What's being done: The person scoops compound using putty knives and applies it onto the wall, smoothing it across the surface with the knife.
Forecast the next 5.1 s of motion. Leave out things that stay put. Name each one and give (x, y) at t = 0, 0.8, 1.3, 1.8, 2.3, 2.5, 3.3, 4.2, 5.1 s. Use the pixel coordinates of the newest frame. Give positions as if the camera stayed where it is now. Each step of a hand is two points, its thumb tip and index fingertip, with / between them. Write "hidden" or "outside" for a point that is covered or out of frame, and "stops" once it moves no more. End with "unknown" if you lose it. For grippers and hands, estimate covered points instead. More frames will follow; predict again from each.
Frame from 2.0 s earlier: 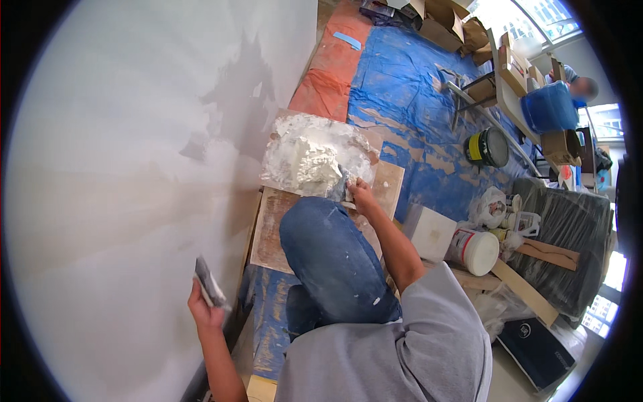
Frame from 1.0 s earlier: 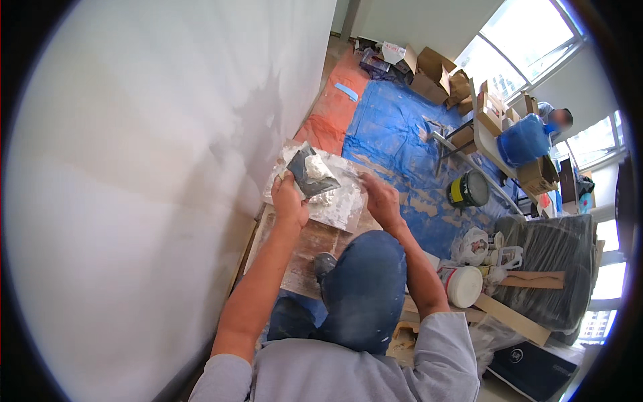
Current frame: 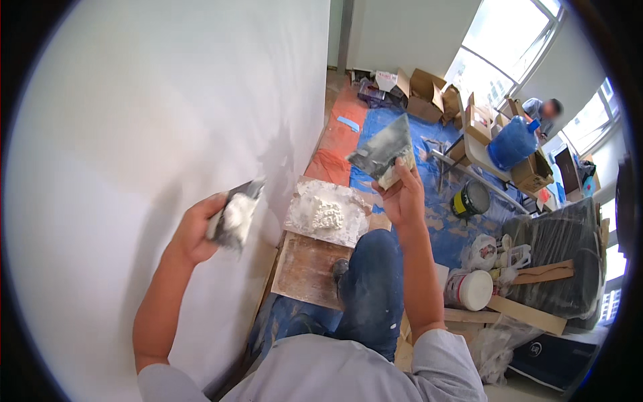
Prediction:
wide metal putty knife: (237, 215) (254, 92) outside outside hidden hidden outside hidden hidden
wide metal putty knife: (386, 153) (402, 67) (364, 18) outside hidden hidden hidden hidden hidden
left hand: (223, 195)/(241, 197) (227, 67)/(242, 79) outside outside unknown
right hand: (402, 161)/(398, 151) (428, 66)/(402, 59) (400, 3)/(361, 14) unknown

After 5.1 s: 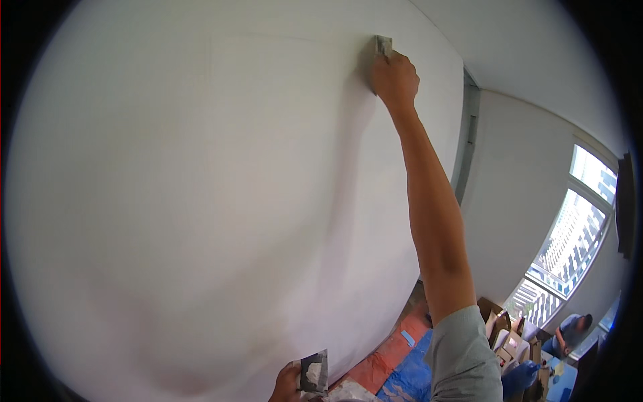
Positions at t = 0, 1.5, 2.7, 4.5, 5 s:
wide metal putty knife: (313, 372) (322, 378) (307, 382) (331, 341) (339, 353)
wide metal putty knife: (381, 54) (340, 53) (178, 109) (360, 359) (377, 354)
left hand: (307, 379)/(311, 368) (313, 388)/(315, 377) (298, 382)/(302, 376) (315, 342)/(321, 336) (326, 340)/(333, 339)
right hand: (382, 59)/(383, 66) (354, 78)/(341, 51) (223, 107)/(212, 82) (359, 365)/(361, 357) (397, 353)/(379, 354)

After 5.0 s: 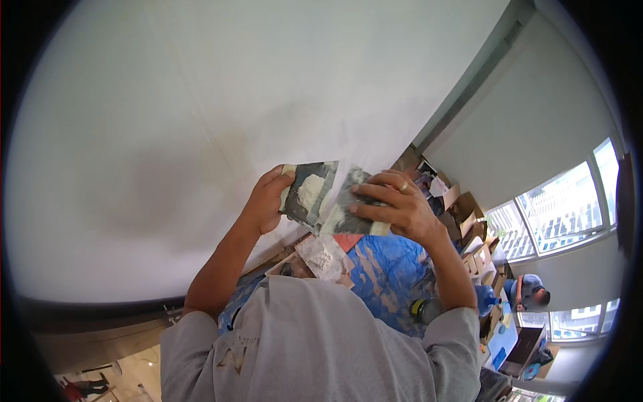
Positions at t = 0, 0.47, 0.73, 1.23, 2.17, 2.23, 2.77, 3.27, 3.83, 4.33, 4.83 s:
wide metal putty knife: (307, 193) (311, 197) (303, 175) (273, 207) (262, 210) (262, 209) (261, 211) (263, 213) (266, 215) (267, 210) (267, 200)
wide metal putty knife: (356, 204) (344, 200) (365, 199) (445, 26) hidden hidden hidden hidden hidden hidden (285, 227)
left hand: (292, 173)/(303, 172) (301, 175)/(311, 175) (287, 163)/(297, 160) (257, 210)/(264, 205) (245, 214)/(253, 206) (249, 215)/(256, 208) (251, 217)/(255, 211) (248, 218)/(253, 209) (253, 220)/(253, 211) (256, 218)/(256, 207) (257, 210)/(263, 203)
right hand: (381, 211)/(357, 204) (371, 206)/(339, 206) (376, 207)/(364, 197) (461, 40)/(449, 46) unknown

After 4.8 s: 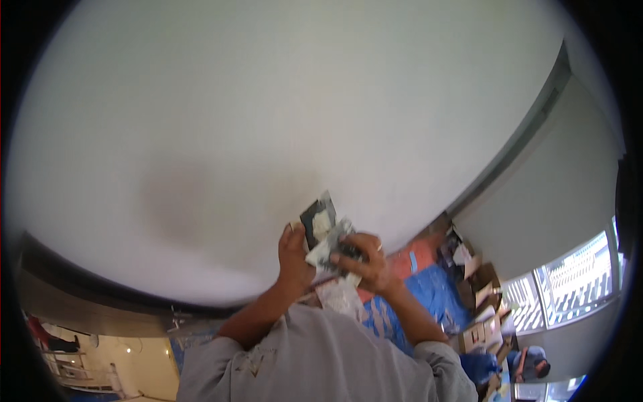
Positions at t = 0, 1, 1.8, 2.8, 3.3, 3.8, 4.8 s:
wide metal putty knife: (318, 219) (265, 253) (247, 272) (245, 273) (239, 281) (254, 283) (348, 271)
wide metal putty knife: (334, 249) outside hidden hidden (490, 46) (390, 296) (392, 286)
left hand: (305, 226)/(312, 221) (244, 245)/(256, 237) (222, 274)/(233, 258) (227, 275)/(234, 261) (214, 276)/(226, 261) (249, 277)/(254, 252) (349, 242)/(357, 247)
right hand: (344, 268)/(337, 256) outside unknown

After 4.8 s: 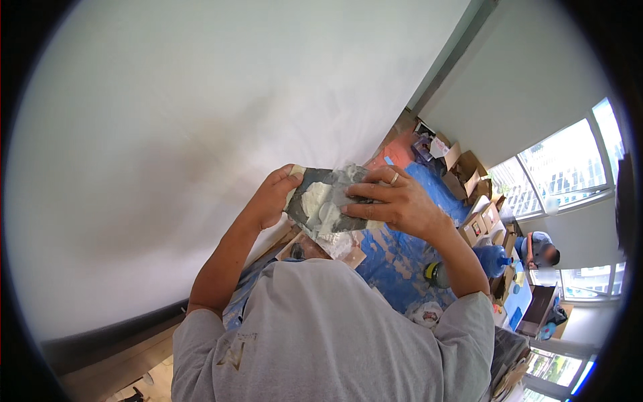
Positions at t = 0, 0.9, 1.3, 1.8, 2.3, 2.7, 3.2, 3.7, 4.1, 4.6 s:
wide metal putty knife: (311, 199) (225, 230) (180, 255) (172, 246) (165, 271) (172, 281) (185, 280) (193, 281) (199, 293) (201, 274)
wide metal putty knife: (348, 201) (388, 13) hidden hidden hidden hidden hidden hidden hidden hidden
left hand: (302, 174)/(312, 175) (210, 228)/(212, 219) (172, 265)/(177, 256) (168, 269)/(174, 255) (157, 290)/(163, 278) (165, 298)/(174, 288) (178, 298)/(182, 285) (182, 296)/(185, 279) (195, 307)/(195, 295) (191, 290)/(198, 277)
right hand: (373, 213)/(351, 207) (410, 37)/(401, 23) unknown

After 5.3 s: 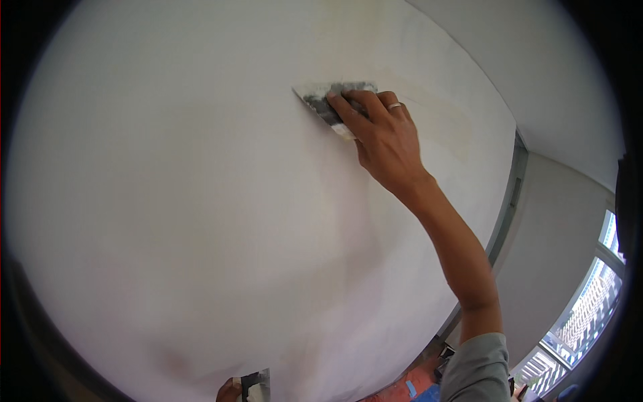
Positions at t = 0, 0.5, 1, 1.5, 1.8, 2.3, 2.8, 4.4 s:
wide metal putty knife: (254, 387) (249, 387) (254, 384) (251, 381) (249, 385) (252, 387) (261, 392) (309, 378)
wide metal putty knife: (332, 105) (326, 89) (319, 73) (305, 38) (296, 19) (309, 45) (323, 77) (332, 397)
left hand: (237, 387)/(246, 388) (232, 393)/(242, 392) (237, 384)/(245, 386) (235, 386)/(239, 378) (232, 391)/(238, 385) (236, 392)/(244, 392) (241, 391)/(250, 394) (294, 378)/(298, 370)
right hand: (366, 114)/(339, 95) outside (364, 80)/(331, 67) outside (334, 22)/(312, 7) outside (372, 86)/(344, 71) outside/(328, 396)

